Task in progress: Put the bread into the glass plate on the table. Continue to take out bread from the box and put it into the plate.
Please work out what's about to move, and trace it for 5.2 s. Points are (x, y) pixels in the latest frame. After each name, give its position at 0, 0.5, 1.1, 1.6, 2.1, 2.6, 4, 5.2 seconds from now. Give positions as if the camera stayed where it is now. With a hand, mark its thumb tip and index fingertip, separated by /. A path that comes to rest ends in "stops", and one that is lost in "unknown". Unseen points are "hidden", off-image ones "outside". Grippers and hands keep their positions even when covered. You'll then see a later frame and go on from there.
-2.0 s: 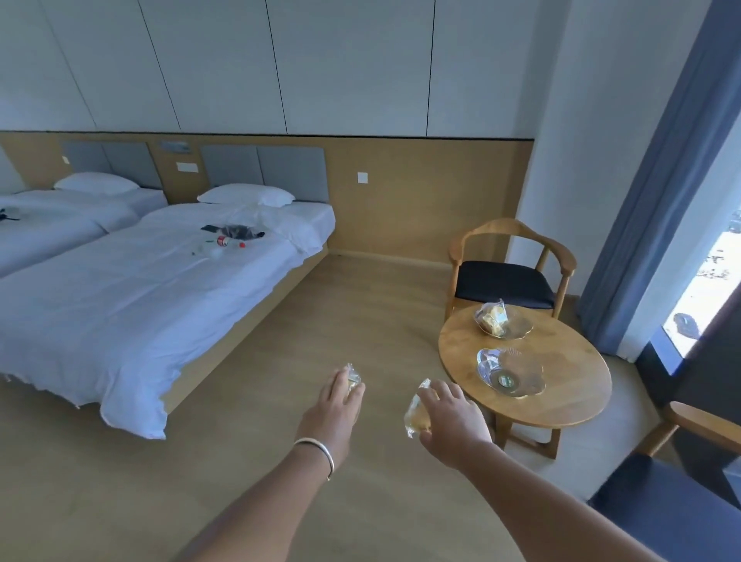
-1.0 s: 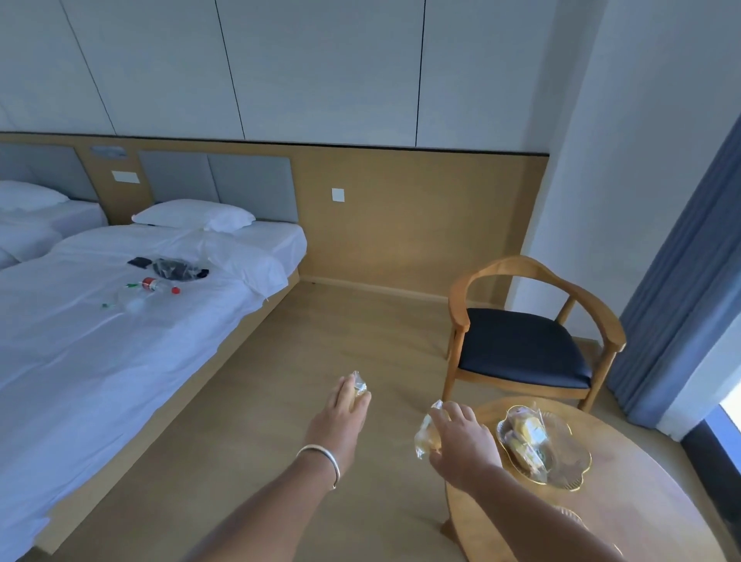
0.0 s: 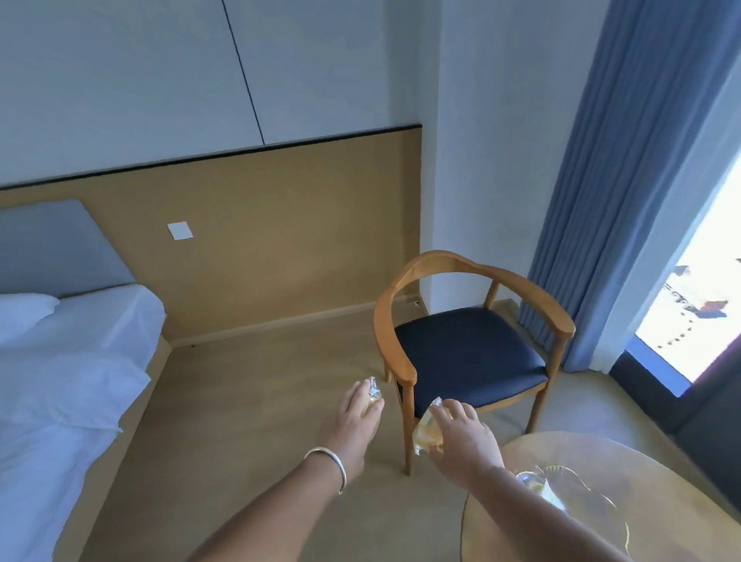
wrapped pale bread bun: (372, 395) (513, 366) (628, 421) (602, 460) (604, 500) (598, 500) hidden hidden
wrapped bread bun with dark specks: (427, 430) (551, 404) (664, 488) (626, 510) (609, 533) (608, 533) hidden hidden
left hand: (351, 440)/(381, 396) (491, 378)/(527, 359) (605, 421)/(656, 425) (590, 452)/(634, 470) (578, 490)/(624, 506) (581, 496)/(620, 498) outside unknown
right hand: (427, 446)/(431, 400) (550, 418)/(561, 387) (644, 498)/(683, 480) (611, 518)/(652, 501) (598, 549)/(625, 527) (603, 546)/(618, 525) outside unknown

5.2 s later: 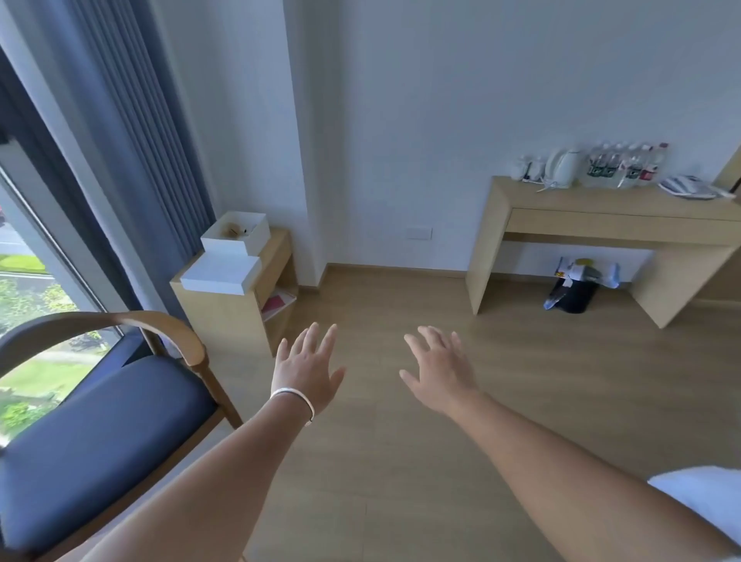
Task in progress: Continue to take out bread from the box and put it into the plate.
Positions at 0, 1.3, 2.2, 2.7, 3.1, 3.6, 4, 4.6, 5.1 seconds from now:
left hand: (344, 362)/(331, 320) (325, 212)/(319, 193) (311, 171)/(305, 159) (264, 166)/(254, 155) (224, 180)/(206, 174) (223, 187)/(206, 183) (231, 204)/(215, 202) (248, 238)/(235, 239) (248, 244)/(242, 243)
right hand: (400, 367)/(408, 332) (353, 210)/(358, 198) (327, 167)/(328, 159) (278, 160)/(273, 154) (238, 172)/(229, 168) (232, 179)/(220, 176) (241, 196)/(229, 194) (253, 232)/(245, 235) (252, 230)/(249, 232)

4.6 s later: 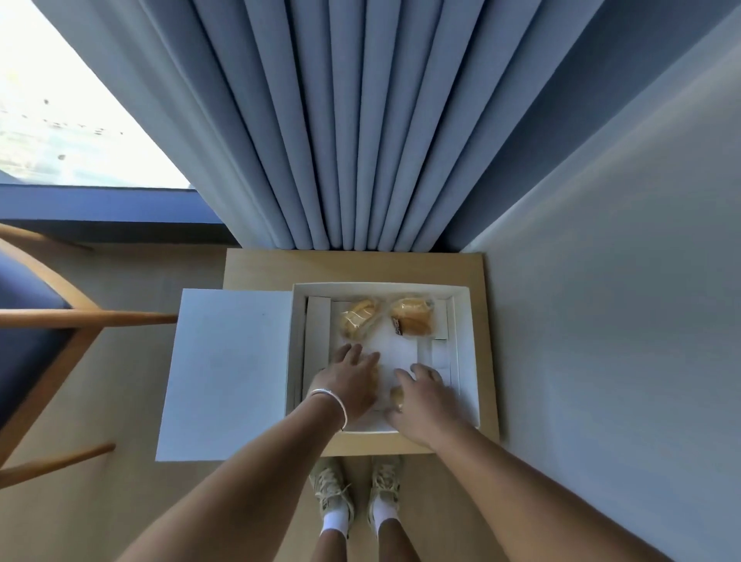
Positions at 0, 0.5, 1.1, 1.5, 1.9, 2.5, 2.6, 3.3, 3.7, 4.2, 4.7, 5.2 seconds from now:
wrapped yellow bread bun: (359, 382) (364, 384) (296, 342) outside outside hidden hidden hidden hidden hidden hidden hidden
wrapped bread with brown label: (398, 397) (404, 393) (393, 347) outside hidden hidden hidden hidden hidden hidden hidden outside
left hand: (373, 391)/(374, 346) (363, 389)/(377, 361) (298, 352)/(309, 274) outside unknown
right hand: (387, 409)/(395, 370) (398, 401)/(405, 379) (391, 354)/(401, 317) outside/(3, 338) outside unknown

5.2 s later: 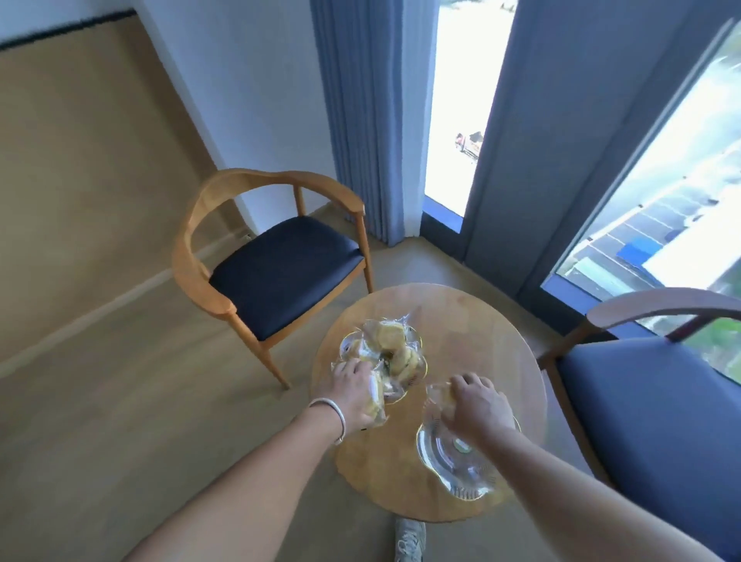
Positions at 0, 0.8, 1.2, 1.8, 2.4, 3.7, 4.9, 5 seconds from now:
wrapped yellow bread bun: (374, 393) (449, 456) (447, 452) stops
wrapped bread with brown label: (443, 397) (467, 468) (466, 469) (483, 463) stops
left hand: (383, 415)/(369, 369) (449, 458)/(453, 436) (452, 459)/(453, 432) (492, 410)/(507, 370) outside unknown
right hand: (441, 407)/(449, 385) (467, 460)/(477, 447) (457, 471)/(473, 437) (514, 429)/(540, 403) outside unknown

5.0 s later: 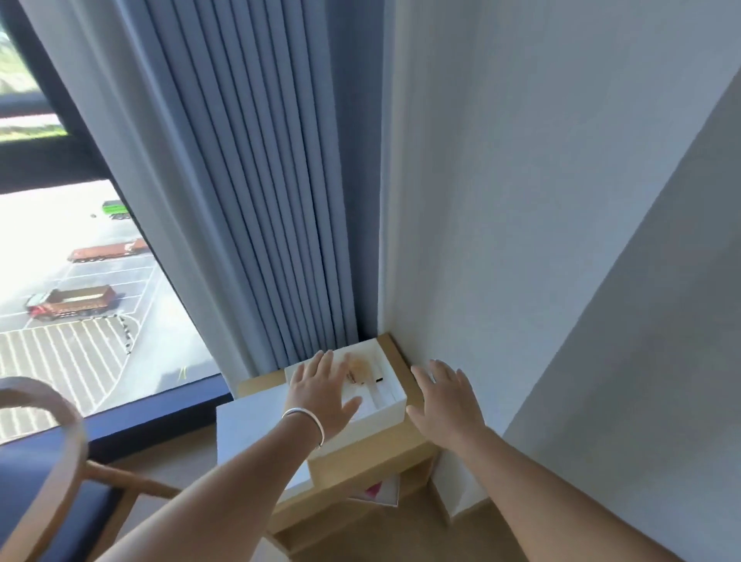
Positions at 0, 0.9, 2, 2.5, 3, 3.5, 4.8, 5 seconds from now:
wrapped golden bread bun: (328, 382) (328, 382) (335, 381) (278, 342) (109, 444) outside hidden hidden
wrapped browned bread with brown label: (358, 370) (358, 370) (345, 371) (314, 318) (159, 367) outside hidden hidden
left hand: (361, 392)/(347, 349) (335, 372)/(321, 350) (330, 393)/(330, 367) (275, 350)/(260, 321) (127, 452)/(51, 433) outside unknown
right hand: (408, 401)/(413, 362) (347, 363)/(342, 340) (353, 374)/(335, 359) (313, 324)/(301, 296) (172, 381)/(133, 349) outside unknown

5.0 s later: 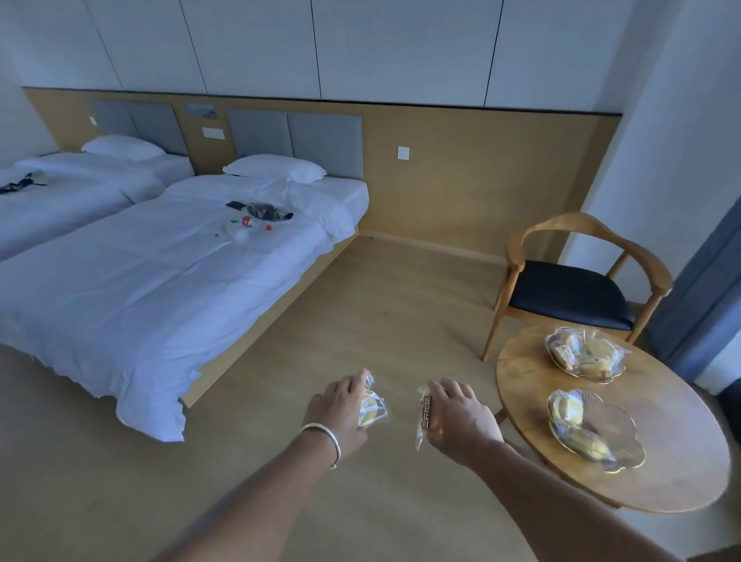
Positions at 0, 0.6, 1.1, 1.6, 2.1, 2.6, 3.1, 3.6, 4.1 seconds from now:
wrapped golden bread bun: (369, 406) (378, 289) (432, 261) (543, 271) (619, 345) (622, 400) (608, 411) (613, 404) (612, 414)
wrapped browned bread with brown label: (426, 414) (416, 297) (465, 273) (578, 297) (649, 388) (638, 420) (637, 430) (633, 434) (621, 435)
left hand: (360, 425)/(365, 375) (369, 298)/(376, 269) (423, 267)/(434, 247) (532, 273)/(555, 255) (604, 342)/(648, 338) (606, 398)/(653, 404) (599, 407)/(623, 406) (613, 402)/(615, 398) (623, 414)/(623, 413)
right hand: (427, 421)/(427, 386) (413, 300)/(418, 280) (462, 273)/(471, 255) (568, 294)/(594, 283) (626, 379)/(686, 392) (619, 418)/(670, 428) (618, 422)/(668, 444) (618, 434)/(656, 448) (608, 433)/(632, 444)

